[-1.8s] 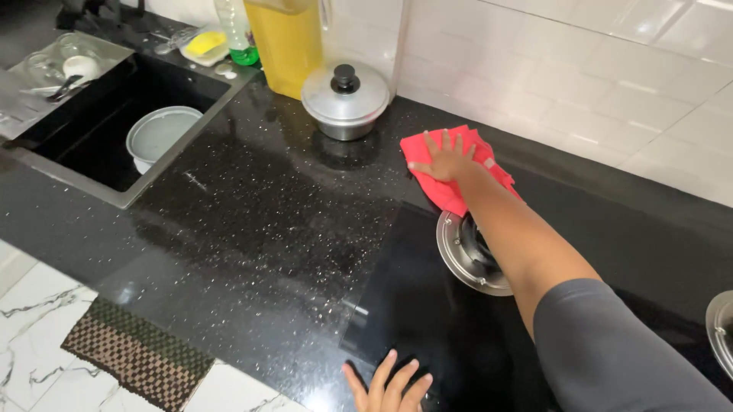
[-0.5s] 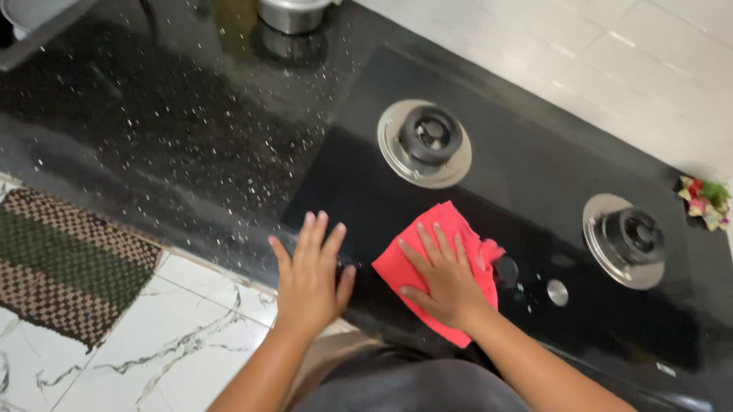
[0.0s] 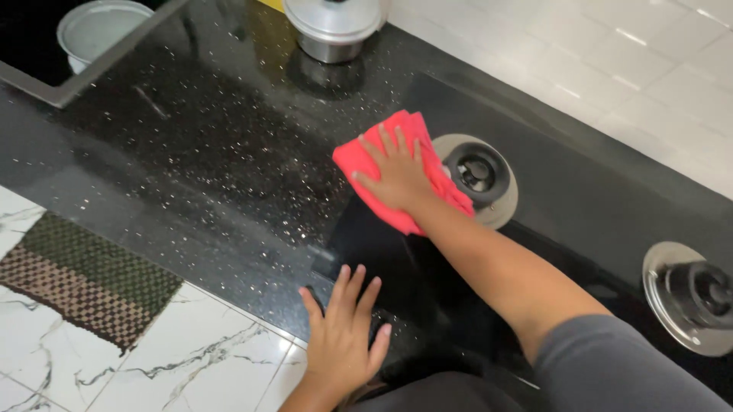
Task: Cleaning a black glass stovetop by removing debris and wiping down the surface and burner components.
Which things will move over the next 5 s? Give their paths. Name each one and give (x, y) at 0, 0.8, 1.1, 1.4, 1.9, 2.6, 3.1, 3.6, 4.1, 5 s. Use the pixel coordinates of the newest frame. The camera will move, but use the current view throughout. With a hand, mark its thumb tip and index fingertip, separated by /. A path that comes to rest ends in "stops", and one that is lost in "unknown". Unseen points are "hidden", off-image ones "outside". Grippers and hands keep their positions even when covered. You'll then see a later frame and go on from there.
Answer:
red cleaning cloth: (395, 169) (465, 302) (524, 337) (468, 257) (420, 157) (567, 280) (583, 226) (550, 162) (574, 176) (660, 303)
left hand: (387, 325)/(371, 280) (385, 317)/(366, 267) (383, 314)/(367, 268) (389, 318)/(371, 269) (388, 323)/(368, 272) (391, 317)/(359, 267) (468, 329)/(449, 282) (464, 324)/(445, 275) (470, 321)/(454, 273) (461, 323)/(443, 277)
right hand: (355, 180)/(361, 137) (389, 303)/(391, 251) (455, 326)/(463, 277) (405, 254)/(411, 209) (372, 139)/(395, 106) (479, 266)/(465, 229) (486, 210)/(477, 188) (474, 155)/(462, 142) (489, 154)/(506, 131) (548, 268)/(570, 235)

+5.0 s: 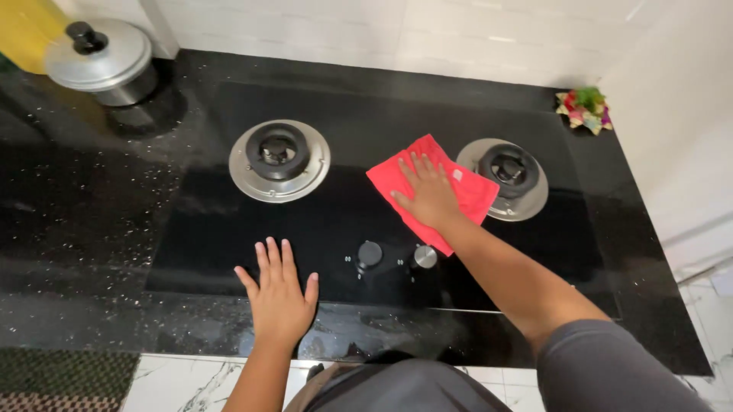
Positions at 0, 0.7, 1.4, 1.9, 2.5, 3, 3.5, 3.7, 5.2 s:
red cleaning cloth: (433, 190) (532, 256) (501, 288) (608, 279) (598, 216) (613, 211) (613, 211) (613, 211) (552, 217)
black burner ring with brass underside: (508, 169) (508, 169) (508, 169) (508, 169) (508, 169) (520, 171) (504, 216) (503, 245) (528, 251)
left hand: (314, 275)/(283, 243) (315, 273)/(285, 241) (313, 270)/(282, 233) (315, 273)/(279, 239) (482, 264)/(480, 214) (486, 247)/(488, 199) (471, 247)/(467, 198) (466, 252)/(463, 205) (491, 214)/(526, 199)
right hand: (393, 195)/(403, 158) (492, 253)/(493, 220) (445, 280)/(453, 246) (561, 246)/(564, 226) (553, 179)/(578, 151) (509, 205)/(519, 135) (498, 255)/(500, 172) (490, 285)/(488, 206) (530, 235)/(539, 203)

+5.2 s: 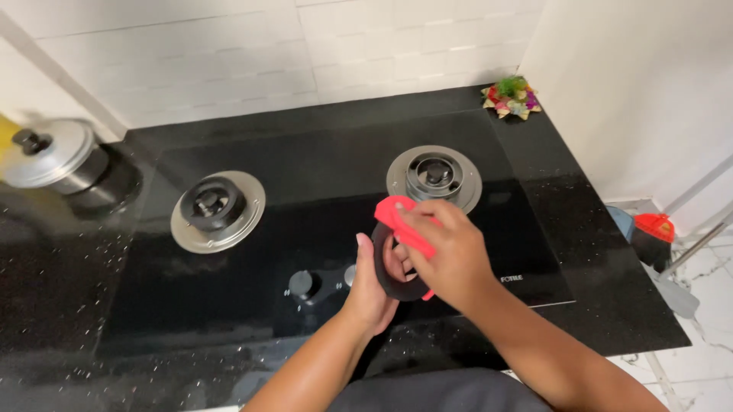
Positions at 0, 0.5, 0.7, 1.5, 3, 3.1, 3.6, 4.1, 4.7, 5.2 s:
red cleaning cloth: (404, 225) (395, 323) (428, 334) (415, 356) (417, 320) (415, 331) (517, 299) (526, 270) (528, 264) (554, 273)
black burner ring with brass underside: (401, 261) (405, 269) (401, 286) (385, 283) (385, 281) (382, 278) (339, 224) (341, 228) (336, 238) (336, 238)
left hand: (357, 233)/(410, 209) (349, 243)/(415, 229) (357, 248)/(417, 236) (339, 268)/(380, 229) (355, 254)/(388, 235) (355, 253)/(380, 233) (364, 245)/(354, 201) (362, 251)/(364, 210) (415, 201)/(409, 171) (440, 188)/(436, 171)
right hand: (407, 244)/(401, 213) (414, 327)/(391, 327) (452, 340)/(440, 340) (412, 342)/(397, 307) (417, 308)/(403, 285) (416, 318)/(398, 296) (529, 285)/(510, 266) (550, 262)/(531, 242) (549, 260)/(535, 236) (571, 266)/(560, 237)

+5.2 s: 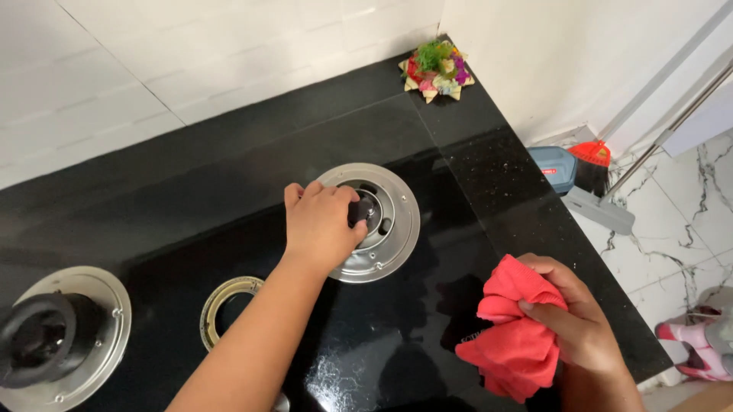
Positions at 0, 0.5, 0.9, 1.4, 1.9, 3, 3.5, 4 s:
red cleaning cloth: (515, 330) (499, 323) outside outside outside (417, 237) (386, 213) (435, 264)
small black burner cap: (361, 211) (416, 293) outside outside outside hidden hidden hidden
left hand: (362, 225)/(353, 202) (422, 315)/(406, 260) outside outside outside (329, 371)/(325, 328) (330, 359)/(332, 315) outside/(288, 395)
right hand: (532, 308)/(515, 271) (512, 301)/(501, 272) outside outside outside (397, 206)/(380, 197) (372, 202)/(348, 202) (405, 236)/(406, 213)

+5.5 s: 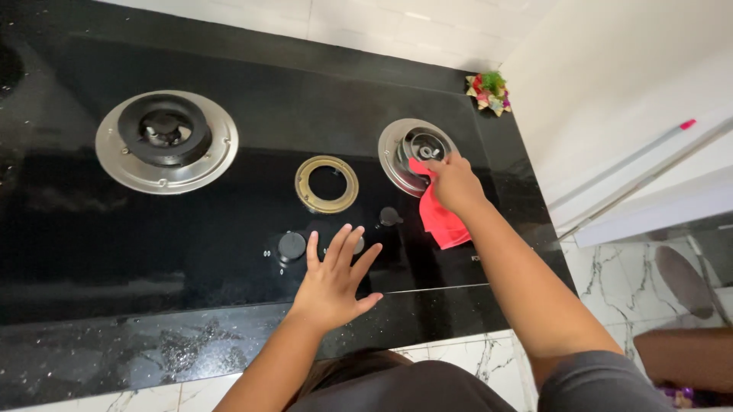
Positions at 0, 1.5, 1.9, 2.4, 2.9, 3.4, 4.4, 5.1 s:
red cleaning cloth: (441, 212) (459, 165) (467, 166) (469, 164) (468, 197) (449, 200) (460, 198) (462, 194)
right hand: (436, 177)/(424, 166) (451, 153)/(440, 148) (455, 152)/(445, 148) (463, 154)/(446, 146) (460, 162)/(457, 156) (432, 162)/(437, 162) (450, 164)/(452, 163) (454, 168)/(443, 159)

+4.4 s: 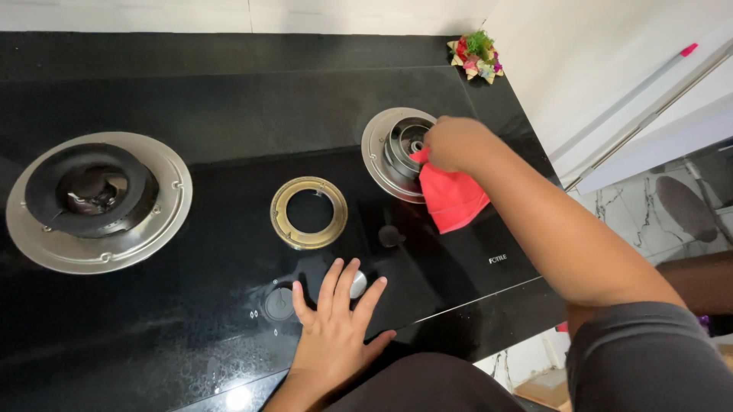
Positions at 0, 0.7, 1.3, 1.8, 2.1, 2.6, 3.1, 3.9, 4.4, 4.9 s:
red cleaning cloth: (451, 192) (454, 190) (411, 136) (414, 130) (414, 147) (510, 175) (469, 175) (481, 172) (448, 339) (395, 374)
slotted silver burner insert: (412, 144) (412, 144) (412, 144) (412, 144) (412, 144) (412, 144) (418, 141) (438, 145) (404, 359) outside
left hand: (391, 337)/(382, 277) (389, 335)/(381, 278) (391, 330)/(380, 276) (392, 331)/(381, 277) (390, 335)/(382, 276) (390, 335)/(383, 277) (389, 333)/(382, 276) (392, 332)/(381, 280) (396, 324)/(402, 304) (408, 387)/(408, 360)
right hand: (435, 157)/(437, 154) (441, 162)/(427, 152) (415, 139)/(406, 136) (414, 143)/(415, 135) (421, 152)/(404, 150) (470, 131)/(489, 134) (428, 157)/(407, 136) (446, 166)/(432, 139) (415, 336)/(398, 330) (396, 373)/(385, 340)

